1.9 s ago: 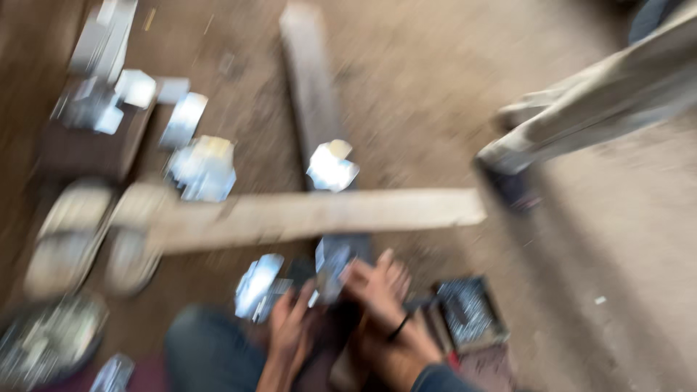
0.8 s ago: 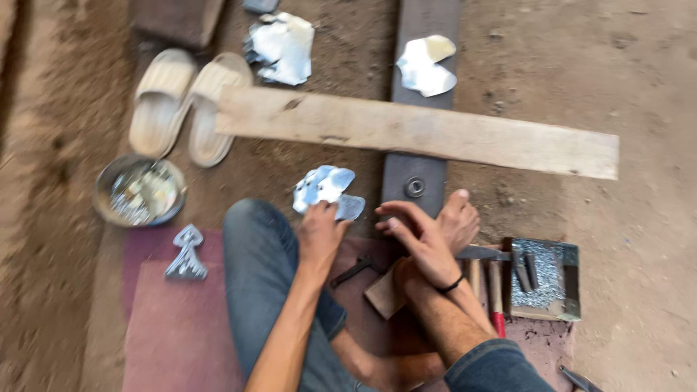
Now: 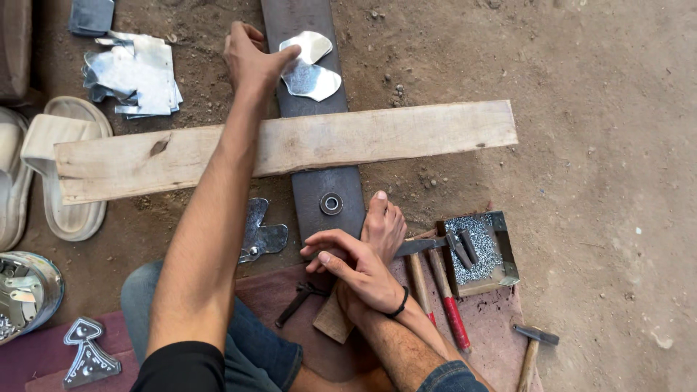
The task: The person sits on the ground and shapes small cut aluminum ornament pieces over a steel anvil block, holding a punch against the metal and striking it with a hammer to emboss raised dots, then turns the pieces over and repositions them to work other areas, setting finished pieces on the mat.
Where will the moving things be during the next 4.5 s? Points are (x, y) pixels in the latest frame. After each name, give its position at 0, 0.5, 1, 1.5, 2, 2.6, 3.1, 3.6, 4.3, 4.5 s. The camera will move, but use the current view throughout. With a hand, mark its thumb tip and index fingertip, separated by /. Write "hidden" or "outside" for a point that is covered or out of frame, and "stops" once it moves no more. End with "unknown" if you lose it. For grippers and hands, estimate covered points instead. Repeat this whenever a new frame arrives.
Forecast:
two-lobed aluminum piece: (307, 69) (310, 67) (279, 62) (307, 187) (311, 184) (314, 186) (311, 191) (318, 196) (247, 215) (247, 215)
dark steel punch: (292, 307) (292, 307) (292, 307) (292, 307) (292, 307) (292, 307) (280, 290) (323, 187) (337, 194) (341, 198)
large red-handled hammer: (419, 280) (419, 280) (419, 280) (419, 280) (419, 280) (419, 280) (419, 280) (419, 280) (603, 336) (540, 273)
left hand: (302, 46)/(261, 33) (319, 57)/(278, 35) (289, 57)/(252, 36) (327, 181)/(309, 162) (308, 194)/(298, 183) (280, 212)/(271, 213) (285, 301)/(286, 283) (321, 197)/(324, 182) (328, 208)/(330, 185) (330, 211)/(334, 188)
right hand: (323, 256)/(309, 242) (323, 256)/(308, 241) (330, 247)/(319, 234) (336, 195)/(345, 189) (350, 183)/(358, 169) (357, 182)/(366, 169) (357, 183)/(366, 171) (361, 186)/(369, 175) (355, 224)/(361, 209) (372, 229)/(379, 209)

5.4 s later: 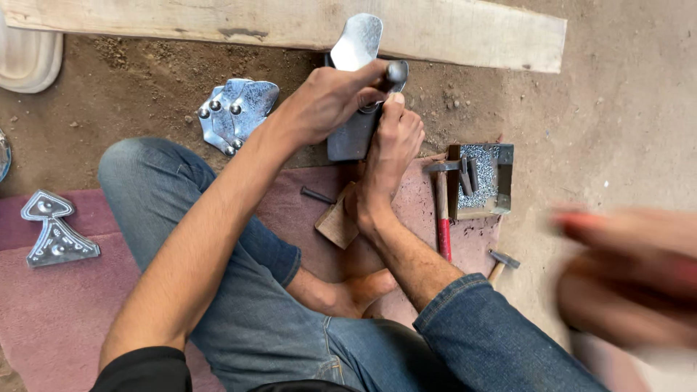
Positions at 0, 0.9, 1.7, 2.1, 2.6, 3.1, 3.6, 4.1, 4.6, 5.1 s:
two-lobed aluminum piece: (358, 50) (358, 50) (358, 50) (358, 50) (358, 50) (381, 48) (370, 27) (390, 48) (406, 56) (391, 74)
dark steel punch: (387, 83) (390, 83) (388, 84) (337, 34) (340, 35) (303, 50) (301, 69) (302, 51) (311, 58) (322, 44)
large red-handled hammer: (648, 253) (658, 247) (647, 274) (460, 138) (433, 139) (462, 172) (435, 193) stops
left hand: (375, 94)/(384, 68) (378, 92)/(387, 67) (374, 92)/(389, 67) (350, 52)/(353, 30) (341, 49)/(340, 32) (341, 59)/(318, 60) (338, 72)/(310, 75) (334, 59)/(317, 61) (346, 70)/(325, 72) (311, 46)/(317, 42)
right hand: (393, 118)/(396, 105) (495, 204)/(481, 212) (391, 119)/(397, 114) (415, 137)/(414, 147) (392, 125)/(392, 119) (389, 117)/(390, 115) (393, 111)/(408, 87) (406, 71)/(417, 60) (412, 77)/(422, 60) (402, 92)/(409, 78)

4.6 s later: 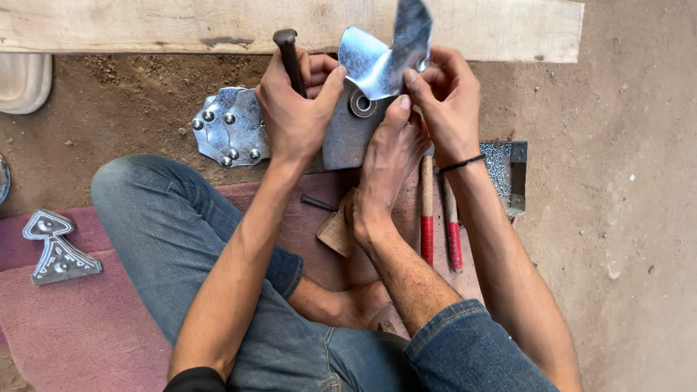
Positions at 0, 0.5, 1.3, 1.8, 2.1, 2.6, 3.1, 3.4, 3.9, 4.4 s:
two-lobed aluminum piece: (383, 61) (373, 79) stops
dark steel punch: (291, 63) (293, 47) (356, 71) (374, 78) (380, 92) (382, 94) (378, 96) (379, 83) (383, 86) (388, 92)
large red-handled hammer: (427, 205) (427, 205) (427, 205) (541, 161) (649, 269) (558, 174) (453, 177) outside outside (481, 157)
left hand: (336, 71)/(314, 75) (291, 49)/(300, 45) (359, 88)/(349, 46) (369, 95)/(378, 60) (370, 101)/(386, 65) (369, 99)/(385, 65) (367, 99)/(384, 65) (369, 94)/(381, 61) (371, 99)/(385, 65) (364, 96)/(385, 68)
right hand: (409, 75)/(420, 56) (400, 91)/(407, 75) (418, 108)/(429, 96) (394, 135)/(398, 127) (412, 129)/(416, 116) (438, 149)/(435, 140) (472, 164)/(459, 160) (388, 130)/(384, 128) (373, 119)/(384, 122) (505, 232)/(481, 231)

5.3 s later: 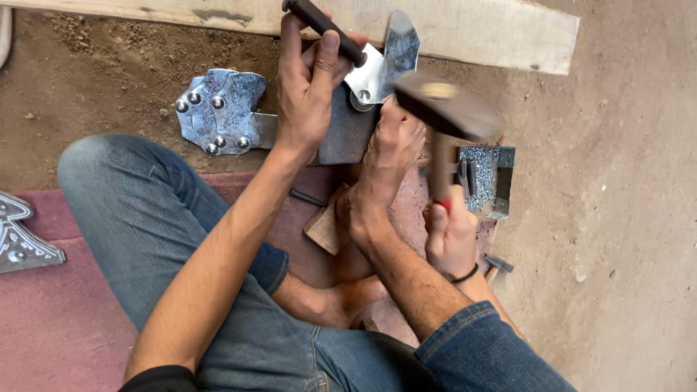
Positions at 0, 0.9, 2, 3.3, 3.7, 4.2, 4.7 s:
two-lobed aluminum piece: (381, 65) (372, 64) (253, 107) (250, 98) stops
two-lobed aluminum piece: hidden outside outside outside (366, 152) (371, 141) (367, 50)
dark steel punch: (326, 30) (359, 77) (204, 117) outside (297, 114) (296, 115) (283, 44)
large red-handled hammer: (442, 150) (440, 175) stops
left hand: (327, 39)/(325, 14) (389, 88)/(372, 75) (245, 125)/(230, 120) outside (360, 149)/(322, 116) (365, 135)/(318, 120) (342, 62)/(310, 52)
right hand: (435, 197)/(433, 205) (379, 106)/(386, 96) (346, 175)/(339, 161) (380, 144)/(386, 116) (379, 167)/(385, 151) (389, 150)/(402, 127) (395, 59)/(401, 42)

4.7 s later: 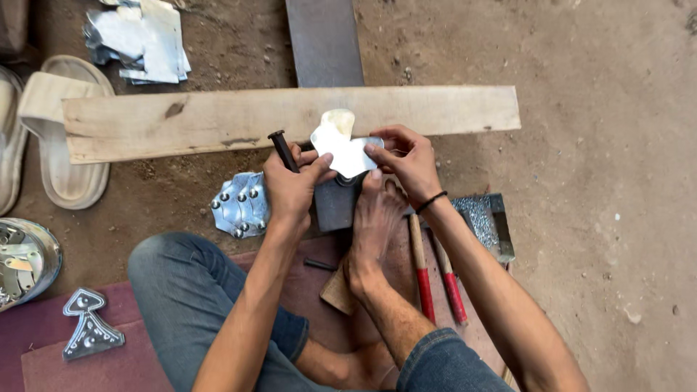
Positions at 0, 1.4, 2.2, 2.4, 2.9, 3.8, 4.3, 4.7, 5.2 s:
two-lobed aluminum piece: (343, 146) (327, 150) stops
dark steel punch: (284, 152) (344, 155) (358, 163) (351, 156) (345, 154) (357, 163) (350, 154) (351, 161) (316, 138)
large red-handled hammer: (419, 261) (419, 261) (599, 209) (582, 183) (596, 195) (497, 186) (621, 205) (435, 194) (393, 214)
left hand: (328, 156)/(304, 154) (345, 164)/(347, 136) (351, 175)/(361, 151) (349, 169)/(357, 147) (348, 167)/(353, 149) (350, 169)/(360, 143) (349, 167)/(358, 142) (339, 164)/(349, 145) (317, 145)/(314, 125)
right hand: (369, 147)/(372, 134) (396, 169)/(409, 156) (468, 246)/(469, 236) (423, 234)/(427, 224) (410, 223)/(414, 217) (414, 227)/(417, 227) (552, 286)/(531, 288) (440, 260)/(445, 260) (407, 252)/(413, 251)

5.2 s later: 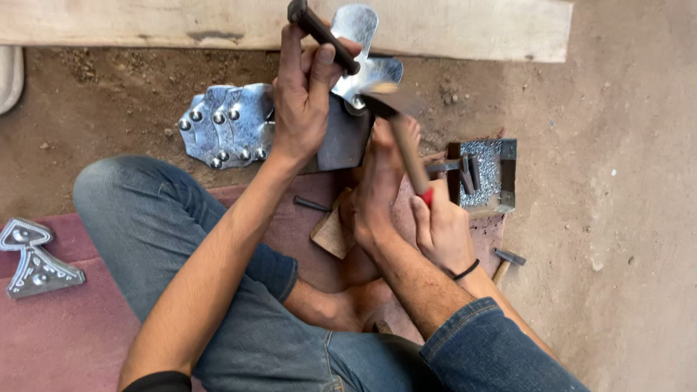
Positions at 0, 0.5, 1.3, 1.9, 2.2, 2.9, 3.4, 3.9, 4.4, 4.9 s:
two-lobed aluminum piece: (362, 60) (362, 60) (362, 31) (377, 52) (386, 46) (368, 70) (375, 69) (372, 63) stops
dark steel punch: (325, 38) (309, 37) (279, 69) (295, 56) (275, 51) (309, 44) (347, 63) (359, 72) (376, 80) (370, 75)
large red-handled hammer: (407, 150) (451, 153) (422, 209) (422, 209) (422, 209) (422, 209) (422, 209) (422, 209) outside outside
left hand: (327, 49)/(323, 17) (303, 38)/(310, 29) (328, 70)/(298, 67) (326, 59)/(304, 49) (333, 62)/(300, 65) (315, 51)/(315, 21) (352, 81)/(355, 56) (361, 85)/(367, 57) (365, 97)/(376, 61) (367, 85)/(378, 53)
right hand: (420, 196)/(425, 195) (390, 130)/(388, 123) (370, 90)/(383, 81) (399, 67)/(405, 54) (399, 68)/(420, 49) (387, 86)/(400, 73) (388, 90)/(401, 80) (425, 111)/(442, 110) (378, 130)/(379, 118) (382, 123)/(384, 105)

